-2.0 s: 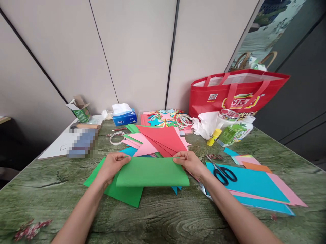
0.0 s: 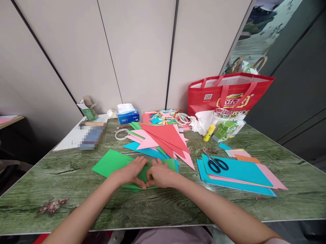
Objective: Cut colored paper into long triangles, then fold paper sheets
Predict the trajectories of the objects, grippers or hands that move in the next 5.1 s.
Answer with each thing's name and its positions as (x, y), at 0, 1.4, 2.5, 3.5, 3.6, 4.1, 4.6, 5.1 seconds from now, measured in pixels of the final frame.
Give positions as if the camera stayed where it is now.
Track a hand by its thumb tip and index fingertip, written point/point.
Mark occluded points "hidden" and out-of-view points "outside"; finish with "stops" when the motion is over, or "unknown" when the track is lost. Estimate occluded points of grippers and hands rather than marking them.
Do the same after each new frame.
green paper sheet: (149, 174) (153, 175) (152, 171) (133, 161) stops
red paper sheet: (168, 136) (168, 136) (168, 136) (164, 134) (165, 134) (160, 133) (152, 144) (155, 152)
left hand: (149, 191)/(149, 170) (152, 192)/(150, 168) (124, 172)/(127, 160) (154, 147)/(154, 148) (158, 147)/(158, 147) (138, 136)/(147, 137) (141, 144)/(138, 135) (144, 147)/(145, 141)
right hand: (147, 187)/(150, 184) (164, 180)/(167, 184) (165, 187)/(161, 185) (176, 144)/(175, 137) (176, 145)/(176, 137) (173, 143)/(170, 142) (161, 162)/(162, 151) (172, 144)/(173, 133)

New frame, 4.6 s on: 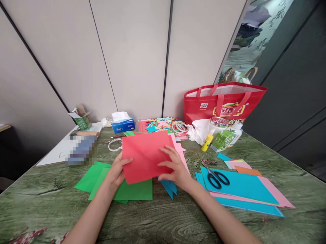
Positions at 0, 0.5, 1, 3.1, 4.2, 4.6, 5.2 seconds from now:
red paper sheet: (148, 157) (151, 166) (151, 157) (154, 162) stops
left hand: (136, 159)/(133, 147) (139, 163)/(140, 155) (136, 164)/(138, 157) (137, 154)/(138, 151) (134, 154)/(134, 153) stops
right hand: (158, 179)/(158, 166) (169, 158)/(170, 145) (175, 158)/(171, 151) (173, 156)/(175, 148) (175, 153)/(176, 147) (174, 154)/(176, 149) (176, 151)/(175, 150)

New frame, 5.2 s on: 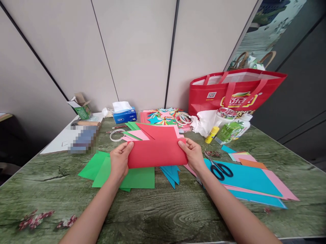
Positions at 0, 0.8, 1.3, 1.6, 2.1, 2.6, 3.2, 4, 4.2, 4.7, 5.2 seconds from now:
red paper sheet: (157, 153) (157, 153) (157, 154) (155, 158) (143, 190) (144, 191) (146, 194) (145, 196) stops
left hand: (134, 144)/(134, 143) (135, 144)/(134, 142) (135, 144)/(134, 143) (134, 144)/(134, 145) (126, 175)/(122, 179) (125, 177)/(132, 179) (144, 190)/(147, 183) (148, 214)/(147, 180) (149, 213)/(147, 179) (150, 215)/(147, 178) (142, 222)/(142, 180)
right hand: (179, 142)/(178, 141) (180, 141)/(180, 142) (180, 141)/(179, 142) (174, 145)/(175, 147) (168, 174)/(168, 176) (167, 175)/(163, 177) (154, 183)/(154, 178) (150, 211)/(153, 217) (160, 211)/(157, 218) (182, 216)/(177, 220) (182, 216)/(176, 222)

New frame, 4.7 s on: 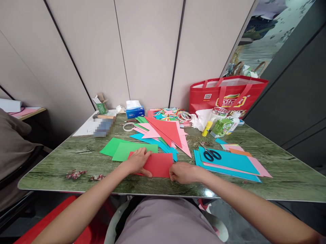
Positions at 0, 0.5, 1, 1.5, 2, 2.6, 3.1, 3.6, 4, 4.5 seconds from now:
red paper sheet: (151, 165) (151, 165) (149, 164) (150, 164) (150, 144) (143, 146) stops
red paper sheet: (169, 131) (169, 131) (169, 131) (169, 131) (169, 131) (166, 130) (165, 131) (151, 140) (153, 144) (157, 145)
left hand: (154, 178)/(152, 156) (148, 181)/(148, 156) (133, 180)/(143, 156) (128, 183)/(139, 152) (109, 134)/(110, 135) (139, 128)/(140, 129) (150, 130)/(153, 131) (131, 121)/(141, 124) (144, 132)/(144, 128) (146, 137)/(148, 133)
right hand: (177, 178)/(173, 183) (177, 178)/(173, 184) (176, 179)/(176, 185) (166, 160)/(161, 151) (164, 140)/(163, 143) (169, 138)/(175, 129) (173, 139)/(176, 128) (169, 141)/(162, 140) (169, 135)/(173, 124) (171, 138)/(168, 138)

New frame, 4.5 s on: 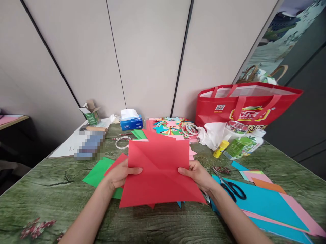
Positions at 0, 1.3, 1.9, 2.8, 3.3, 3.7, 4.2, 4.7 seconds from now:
red paper sheet: (159, 172) (158, 162) (161, 167) stops
left hand: (144, 171)/(147, 160) (141, 155)/(140, 144) (146, 158)/(142, 152) (146, 158)/(140, 153) stops
right hand: (179, 171)/(174, 169) (180, 161)/(189, 143) (184, 157)/(186, 150) (184, 158)/(185, 151) (185, 158)/(186, 151) (185, 157)/(186, 150) (188, 155)/(187, 152) (188, 155)/(186, 153)

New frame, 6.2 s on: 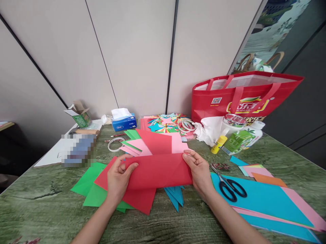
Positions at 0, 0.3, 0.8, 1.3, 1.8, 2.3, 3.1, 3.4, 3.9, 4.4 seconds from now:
red paper sheet: (158, 171) (159, 171) (159, 172) (159, 172) (157, 179) (156, 185) (157, 186) stops
left hand: (138, 164)/(132, 157) (138, 163)/(131, 157) (139, 163)/(132, 157) (139, 163)/(132, 157) (138, 167)/(134, 165) (136, 175)/(136, 172) (144, 180)/(157, 174) (154, 184)/(158, 173) (158, 200)/(160, 172) (158, 211)/(161, 172)
right hand: (184, 155)/(185, 153) (184, 155)/(183, 152) (183, 155)/(183, 154) (183, 156)/(183, 155) (177, 162)/(177, 163) (178, 169)/(176, 170) (177, 171)/(170, 172) (170, 176)/(167, 175) (166, 191)/(167, 190) (159, 204)/(160, 203)

